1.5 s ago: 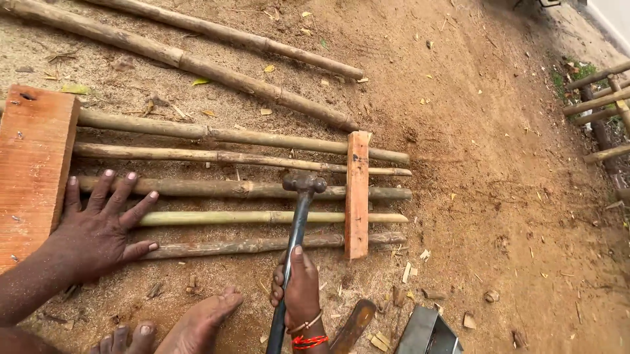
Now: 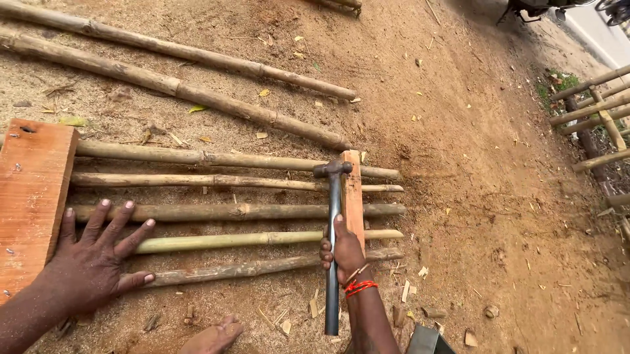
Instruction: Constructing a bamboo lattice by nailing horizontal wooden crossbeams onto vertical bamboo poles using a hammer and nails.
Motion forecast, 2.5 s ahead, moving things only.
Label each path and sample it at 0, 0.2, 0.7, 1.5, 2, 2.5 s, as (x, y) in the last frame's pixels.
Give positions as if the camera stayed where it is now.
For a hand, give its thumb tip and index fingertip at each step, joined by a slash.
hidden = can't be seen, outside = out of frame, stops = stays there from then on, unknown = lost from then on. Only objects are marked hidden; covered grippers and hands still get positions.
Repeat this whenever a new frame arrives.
black-handled ball-peen hammer: (334, 218) (321, 226) (360, 218) (356, 225) (452, 211) (301, 333)
left hand: (152, 275)/(158, 216) (152, 278)/(161, 220) (154, 274)/(161, 216) (150, 269)/(165, 211) (155, 278)/(164, 221) (160, 284)/(176, 223)
right hand: (344, 218)/(331, 234) (333, 240)/(312, 254) (378, 213)/(360, 228) (365, 226)/(345, 241) (431, 218)/(407, 223) outside

